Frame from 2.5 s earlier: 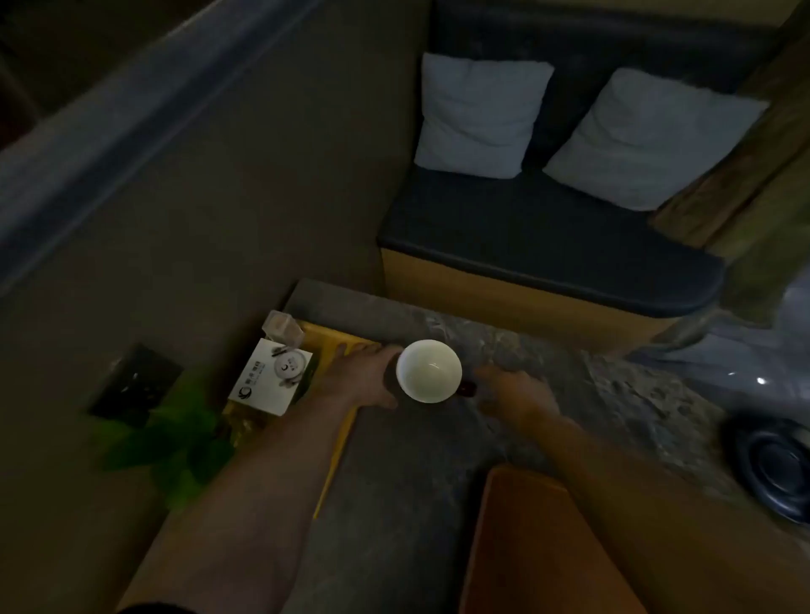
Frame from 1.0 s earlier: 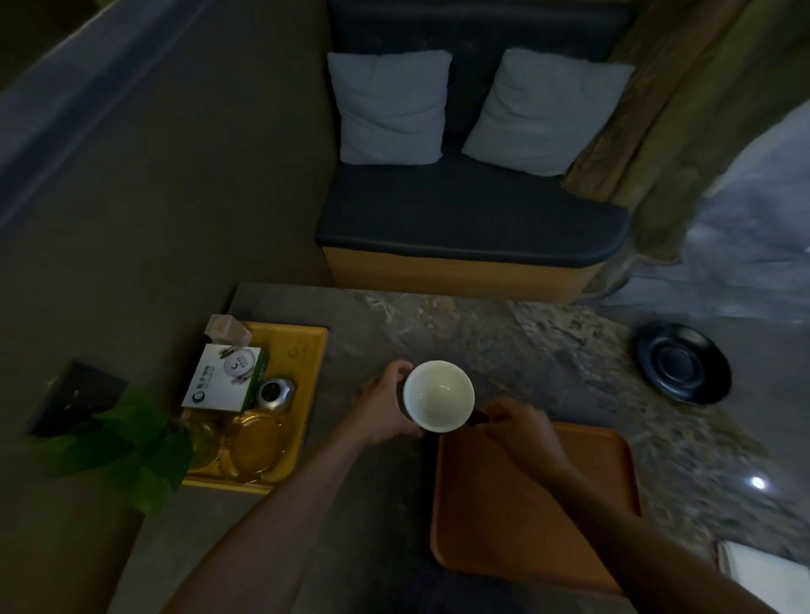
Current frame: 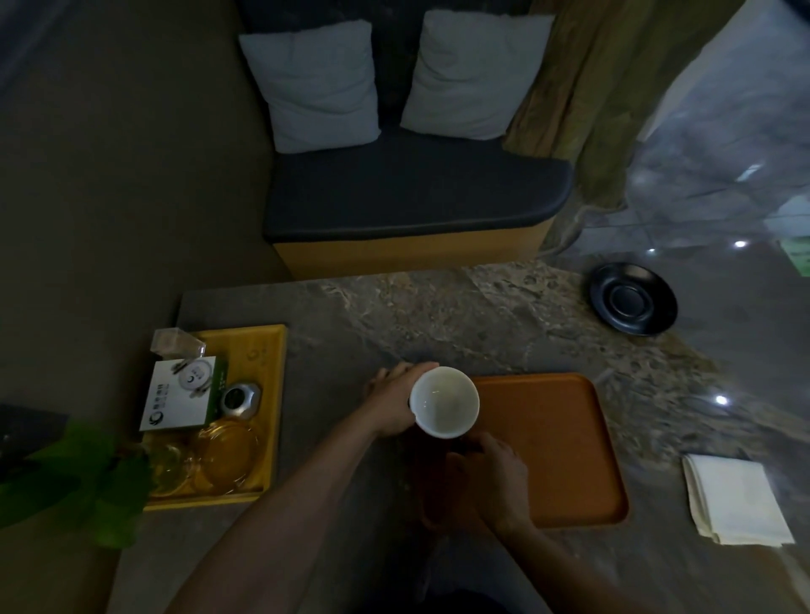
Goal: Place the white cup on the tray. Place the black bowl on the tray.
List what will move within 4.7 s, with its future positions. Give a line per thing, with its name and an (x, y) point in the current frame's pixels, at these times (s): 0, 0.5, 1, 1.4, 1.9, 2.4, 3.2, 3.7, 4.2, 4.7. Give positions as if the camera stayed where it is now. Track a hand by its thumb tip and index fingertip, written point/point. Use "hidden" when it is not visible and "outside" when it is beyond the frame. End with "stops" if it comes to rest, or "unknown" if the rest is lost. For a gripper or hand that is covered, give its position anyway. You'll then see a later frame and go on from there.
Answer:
shallow black bowl: (632, 299) (632, 299) (632, 299) (632, 299) (632, 299) (632, 299) (632, 299) (631, 300) (635, 304) (657, 329)
left hand: (430, 412)/(433, 361) (407, 420)/(399, 388) (458, 511)/(443, 484) (570, 512)/(547, 469) (617, 472)/(602, 445) (583, 392)/(568, 379) (590, 333)/(572, 283) (614, 337)/(580, 276) (622, 342)/(584, 278) (653, 378)/(598, 304)
right hand: (450, 456)/(457, 444) (451, 462)/(453, 440) (556, 489)/(555, 475) (710, 493)/(697, 476) (771, 487)/(752, 466) (740, 415)/(726, 401) (675, 336)/(682, 286) (652, 341)/(670, 277) (657, 347)/(665, 282) (686, 376)/(684, 295)

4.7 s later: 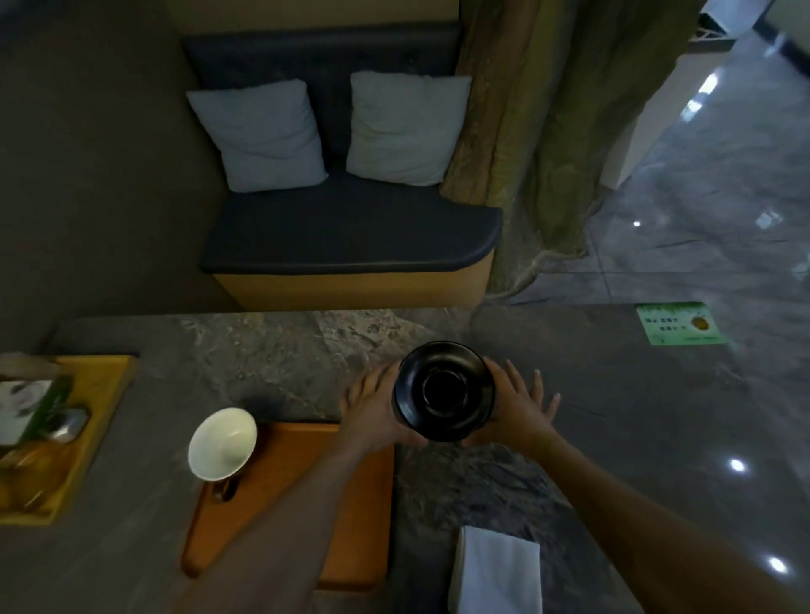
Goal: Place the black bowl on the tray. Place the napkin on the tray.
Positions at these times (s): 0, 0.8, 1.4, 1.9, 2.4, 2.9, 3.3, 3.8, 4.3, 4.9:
shallow black bowl: (444, 390) (356, 472) (343, 483) (345, 479) stops
folded white napkin: (497, 573) (497, 573) (497, 573) (497, 573) (497, 573) (497, 573) (497, 573) (497, 573) (497, 573) (498, 592)
left hand: (428, 440)/(400, 359) (340, 532)/(312, 436) (321, 540)/(297, 446) (323, 535)/(301, 443) (322, 528)/(298, 438) (320, 535)/(303, 487) (360, 581)/(354, 547) (447, 581)/(441, 533) (470, 570)/(470, 517) (470, 573)/(469, 556)
right hand: (459, 442)/(486, 357) (368, 533)/(406, 424) (350, 538)/(393, 446) (350, 536)/(392, 445) (352, 524)/(394, 443) (371, 540)/(394, 486) (454, 569)/(458, 530) (544, 606)/(546, 543) (531, 613)/(528, 527) (529, 602)/(534, 550)

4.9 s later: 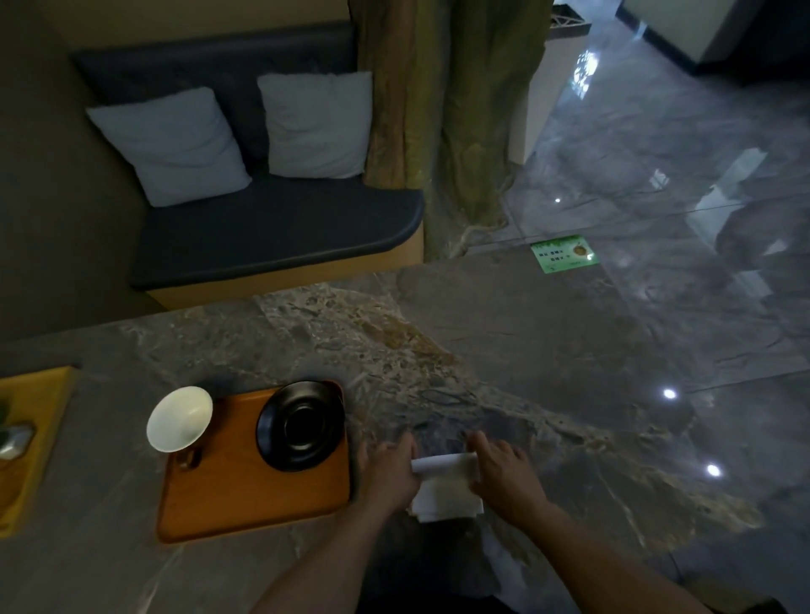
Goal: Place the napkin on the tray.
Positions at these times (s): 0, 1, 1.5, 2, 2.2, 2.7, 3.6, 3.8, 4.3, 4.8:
folded white napkin: (445, 486) (396, 492) (255, 537) (164, 554) (153, 559) (175, 530) (193, 497) stops
left hand: (419, 474)/(416, 459) (356, 493)/(350, 471) (207, 547)/(205, 524) (118, 552)/(119, 529) (117, 545)/(111, 525) (145, 515)/(147, 505) (180, 518)/(179, 471) (169, 530)/(181, 482) (172, 536)/(186, 486) (134, 465)/(143, 425)
right hand: (468, 482)/(467, 443) (426, 477)/(428, 446) (299, 514)/(300, 476) (197, 534)/(199, 493) (161, 554)/(175, 502) (196, 506)/(193, 484) (202, 520)/(217, 456) (204, 530)/(218, 461) (212, 528)/(220, 465) (191, 460)/(205, 408)

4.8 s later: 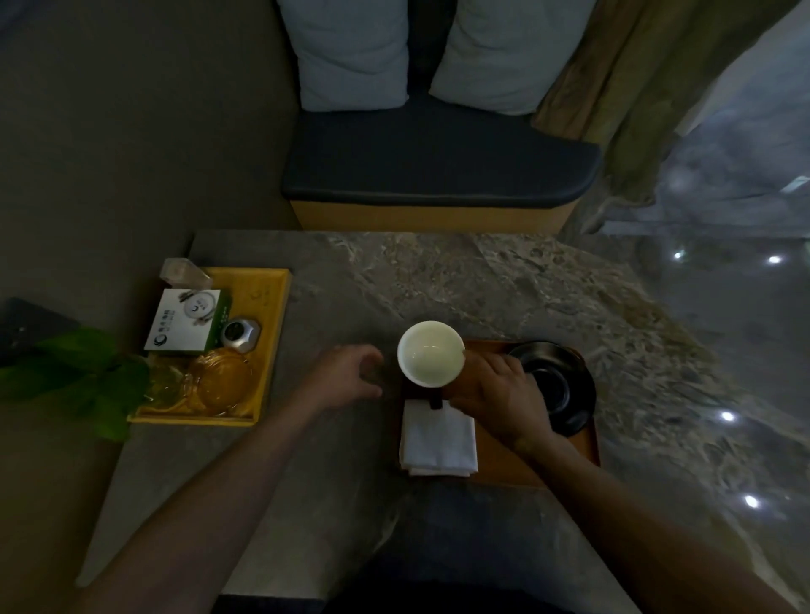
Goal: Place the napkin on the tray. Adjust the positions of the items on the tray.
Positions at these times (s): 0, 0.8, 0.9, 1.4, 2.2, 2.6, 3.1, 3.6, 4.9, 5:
white cup with dark handle: (430, 353) (431, 354) (432, 355) (432, 355) (435, 360) (434, 361) (446, 361) stops
left hand: (383, 390)/(384, 350) (420, 390)/(415, 320) (428, 392)/(412, 323) (412, 385)/(429, 311) (437, 399)/(417, 327) (429, 398)/(420, 321) (442, 398)/(429, 327) (438, 396)/(429, 325) (433, 412)/(400, 362) (434, 421)/(405, 377)
right hand: (452, 401)/(463, 349) (446, 389)/(442, 320) (449, 387)/(440, 318) (453, 398)/(465, 359) (477, 372)/(472, 360) (481, 369)/(471, 354) (490, 359)/(481, 352) (491, 361)/(485, 353) (487, 397)/(501, 365) (488, 408)/(499, 378)

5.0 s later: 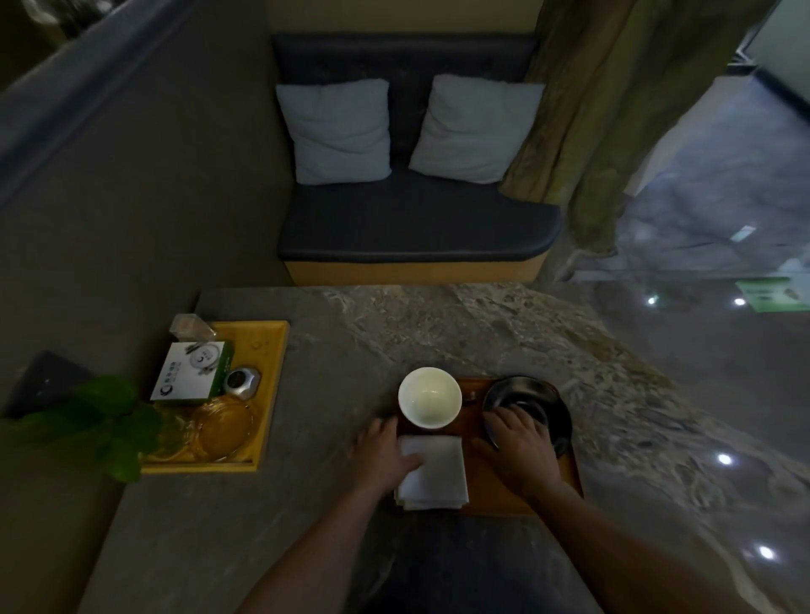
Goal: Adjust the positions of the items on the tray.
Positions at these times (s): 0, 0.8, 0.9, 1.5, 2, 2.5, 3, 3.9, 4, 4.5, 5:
shallow black bowl: (529, 415) (529, 415) (529, 415) (533, 417) (532, 418) (534, 436) (535, 441) (528, 444) stops
left hand: (425, 455)/(397, 415) (497, 487)/(476, 449) (507, 481)/(486, 436) (529, 467)/(494, 397) (527, 466)/(491, 400) (526, 482)/(491, 413) (525, 489)/(491, 415) (515, 490)/(483, 415) (514, 489)/(481, 415) (508, 489)/(481, 414) (510, 490)/(478, 420)
right hand: (474, 439)/(482, 411) (565, 458)/(560, 426) (569, 462)/(565, 413) (550, 460)/(551, 393) (551, 458)/(553, 396) (553, 478)/(556, 414) (556, 488)/(559, 416) (550, 488)/(552, 417) (550, 486)/(552, 416) (547, 489)/(554, 419) (553, 473)/(558, 403)

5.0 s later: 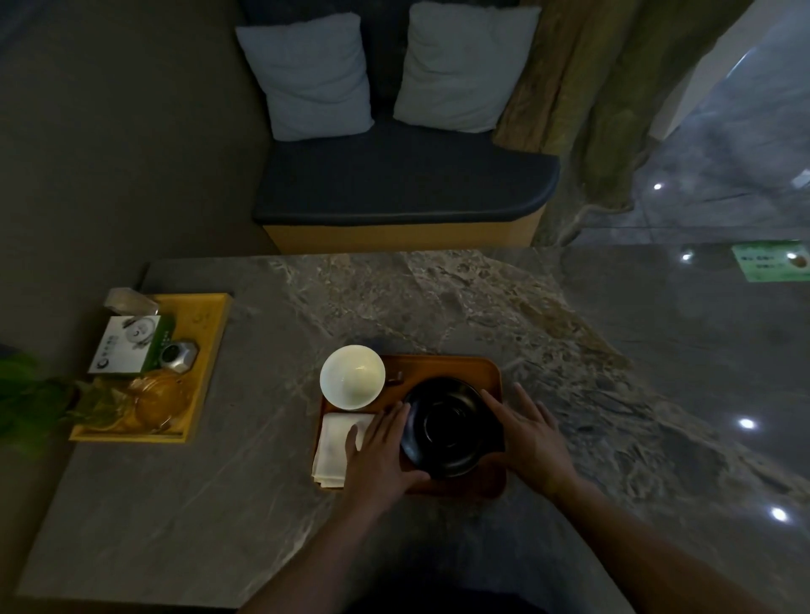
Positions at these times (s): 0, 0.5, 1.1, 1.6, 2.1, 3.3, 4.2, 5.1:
folded white napkin: (338, 449) (338, 449) (338, 449) (338, 449) (338, 449) (367, 447) (371, 450) (364, 448)
left hand: (428, 473)/(403, 400) (420, 468)/(403, 394) (417, 466)/(408, 392) (417, 464)/(406, 393) (415, 463)/(407, 396) (332, 481)/(346, 426) (337, 484)/(348, 432) (328, 479)/(339, 429)
right hand: (477, 457)/(489, 385) (472, 466)/(486, 396) (470, 466)/(484, 400) (469, 462)/(483, 396) (469, 460)/(480, 400) (368, 477)/(364, 414) (378, 477)/(365, 418) (368, 473)/(359, 414)

